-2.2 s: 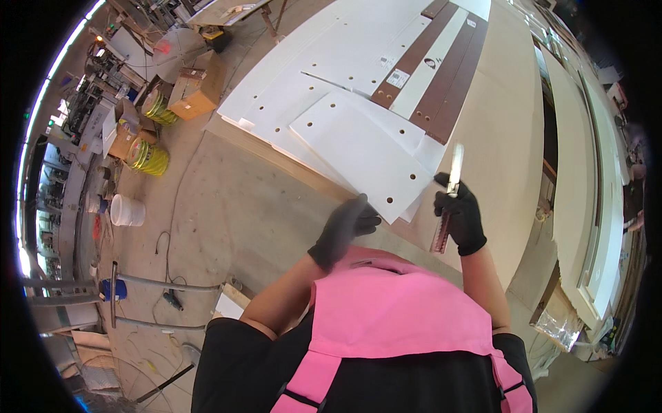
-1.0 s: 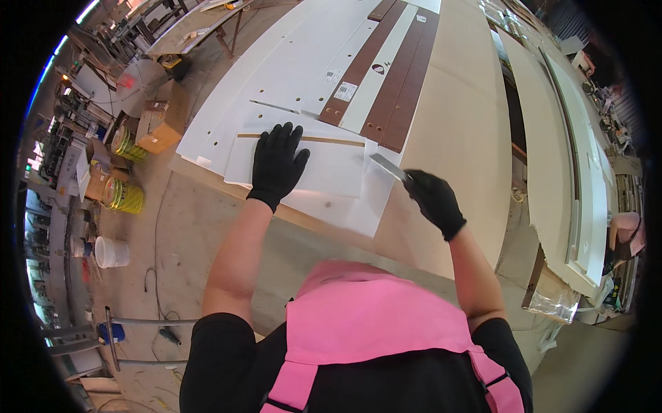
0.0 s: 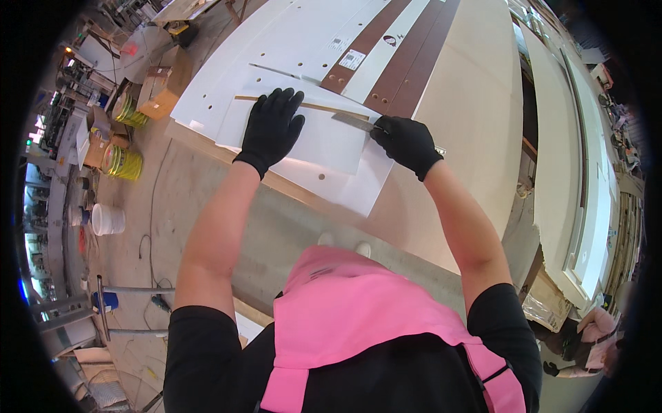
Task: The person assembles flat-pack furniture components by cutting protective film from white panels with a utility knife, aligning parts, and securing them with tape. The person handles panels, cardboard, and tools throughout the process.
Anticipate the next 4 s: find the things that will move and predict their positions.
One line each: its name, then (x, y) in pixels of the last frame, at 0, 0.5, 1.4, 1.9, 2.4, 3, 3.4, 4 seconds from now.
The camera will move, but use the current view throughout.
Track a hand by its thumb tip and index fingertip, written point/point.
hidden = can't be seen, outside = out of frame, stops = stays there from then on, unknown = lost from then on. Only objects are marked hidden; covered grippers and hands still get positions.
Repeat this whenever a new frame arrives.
utility knife: (368, 127) (370, 173) (288, 166) (230, 158) (255, 202) (251, 172) (287, 190) (203, 112)
white panel with a groove: (302, 128) (300, 129) (289, 130) (283, 129) (283, 111) (281, 112) (281, 110) (177, 58)
left hand: (297, 117)/(300, 94) (310, 114)/(317, 93) (321, 109)/(330, 100) (327, 110)/(343, 101) (282, 83)/(296, 70) (284, 85)/(298, 72) (285, 88)/(299, 72) (176, 80)/(192, 74)
right hand: (377, 137)/(383, 141) (380, 186)/(382, 189) (290, 182)/(297, 183) (229, 173)/(233, 179) (243, 209)/(247, 212) (235, 181)/(241, 184) (277, 179)/(288, 184) (187, 119)/(207, 94)

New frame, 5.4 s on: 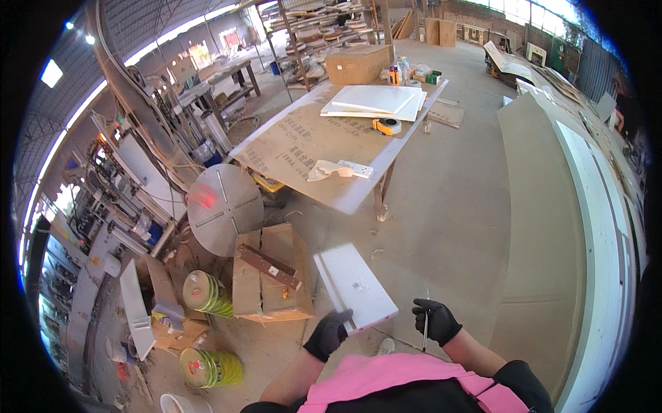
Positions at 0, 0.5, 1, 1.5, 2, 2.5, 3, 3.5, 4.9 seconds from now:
utility knife: (426, 320) (455, 271) (432, 244) (447, 288) outside outside (486, 385) (424, 240) (457, 161)
white panel with a groove: (355, 288) (361, 168) (357, 145) stops
narrow white panel with drilled holes: (356, 168) (356, 168) (356, 168) (356, 168) (356, 168) (356, 168) (356, 168) (356, 168) (374, 152)
left hand: (349, 314)/(353, 311) (360, 178)/(366, 177) (390, 203)/(391, 205) (410, 220)/(410, 227) (434, 321)/(435, 322) (460, 332)/(465, 331) (361, 319)/(360, 318) (324, 296)/(322, 295) (379, 168)/(371, 168)
right hand: (422, 302)/(416, 303) (458, 260)/(456, 260) (435, 236)/(434, 238) (451, 282)/(453, 284) outside/(460, 411) outside (489, 380)/(488, 376) (423, 239)/(418, 238) (454, 161)/(451, 163)

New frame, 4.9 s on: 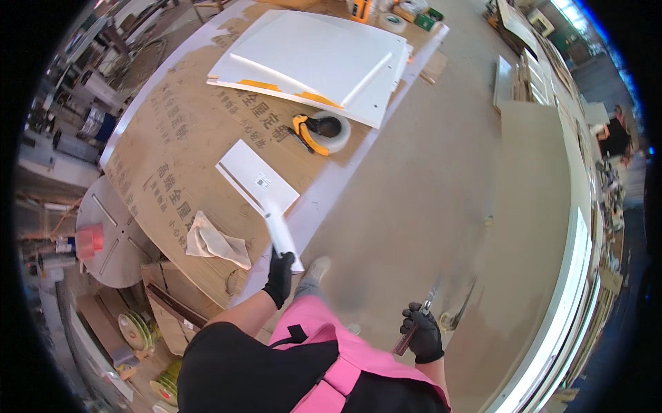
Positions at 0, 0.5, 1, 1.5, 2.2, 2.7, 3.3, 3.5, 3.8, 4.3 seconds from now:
utility knife: (422, 313) (433, 391) outside outside outside outside outside outside stops
narrow white panel with drilled holes: (282, 237) (433, 378) outside outside outside outside outside outside stops
left hand: (292, 255)/(280, 236) (396, 344)/(420, 357) outside outside outside outside outside outside outside outside
right hand: (416, 313)/(412, 304) (434, 387)/(432, 379) outside outside outside outside outside outside stops

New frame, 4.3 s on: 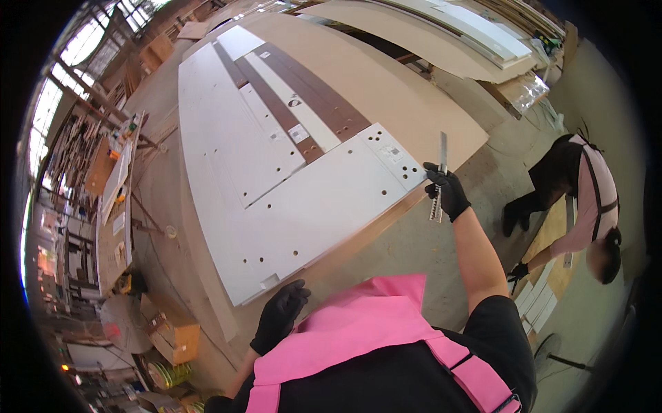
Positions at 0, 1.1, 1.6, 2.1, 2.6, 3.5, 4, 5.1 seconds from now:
utility knife: (441, 176) (352, 313) (282, 313) (287, 332) (247, 325) (171, 307) (150, 253) (164, 125)
large cardboard sheet: (352, 88) (221, 246) (205, 240) (202, 241) (195, 222) (271, 98) stops
left hand: (300, 297)/(302, 285) (187, 340)/(200, 323) (164, 330)/(165, 316) (171, 330)/(171, 317) (193, 329)/(192, 318) (186, 348)/(188, 345) (175, 301)/(175, 296) (153, 135)/(156, 134)
right hand: (430, 172)/(426, 166) (342, 317)/(341, 307) (275, 322)/(272, 317) (277, 337)/(279, 333) (242, 335)/(243, 328) (168, 310)/(172, 310) (147, 252)/(150, 255) (160, 127)/(165, 127)

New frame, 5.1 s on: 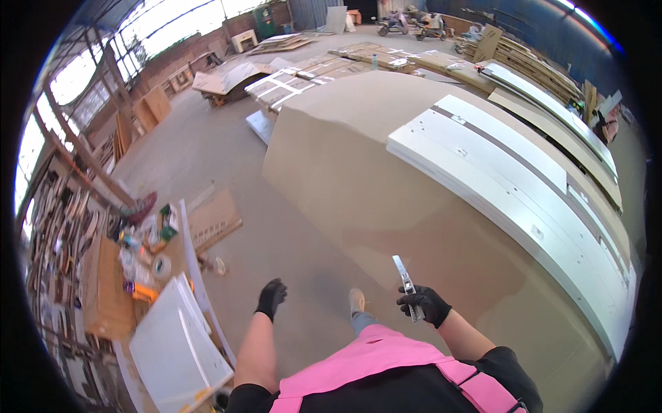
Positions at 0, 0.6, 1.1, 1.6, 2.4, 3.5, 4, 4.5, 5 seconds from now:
utility knife: (409, 288) (340, 172) (335, 192) (349, 182) (389, 163) (397, 146) (323, 243) (278, 289) (225, 182)
large cardboard sheet: (403, 196) (403, 196) (403, 196) (403, 196) (381, 162) (354, 146) (271, 115) (424, 232) (424, 232)
cardboard offcut with printed underside: hidden hidden hidden hidden hidden (287, 78) (265, 102) (266, 104) (286, 96)
left hand: (279, 282)/(282, 280) (256, 199)/(258, 201) (279, 157)/(278, 155) (264, 153)/(266, 152) (264, 134)/(267, 140) (237, 40)/(245, 41) (245, 58)/(253, 60) (257, 69)/(266, 74) (256, 93)/(261, 98)
right hand: (406, 295)/(400, 290) (334, 176)/(335, 176) (323, 194)/(334, 196) (337, 185)/(343, 185) (375, 170)/(384, 169) (393, 153)/(398, 152) (316, 251)/(319, 255) (273, 282)/(270, 281) (230, 181)/(232, 178)

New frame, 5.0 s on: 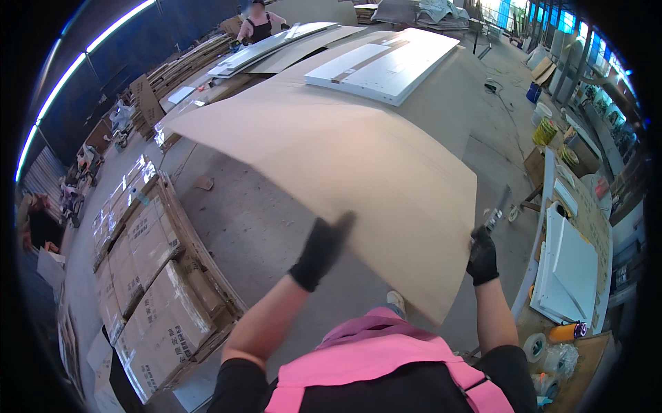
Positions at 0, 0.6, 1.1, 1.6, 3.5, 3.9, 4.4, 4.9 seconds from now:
utility knife: (493, 219) (490, 269) (418, 260) (283, 234) (316, 281) (344, 348) hidden hidden
cardboard offcut with printed underside: (346, 170) (321, 161) (280, 152) (241, 129) (246, 144) (264, 152) (395, 265) outside
left hand: (351, 213)/(350, 214) (220, 150)/(240, 143) (250, 179)/(258, 177) (209, 146)/(221, 148) (192, 173)/(197, 170) (203, 174)/(208, 170) (279, 321)/(297, 326) outside
right hand: (484, 226)/(477, 229) (482, 270)/(475, 269) (393, 321)/(389, 312) (289, 223)/(294, 215) (298, 276)/(316, 272) (331, 334)/(343, 328) (284, 410)/(284, 406) (247, 388)/(252, 387)

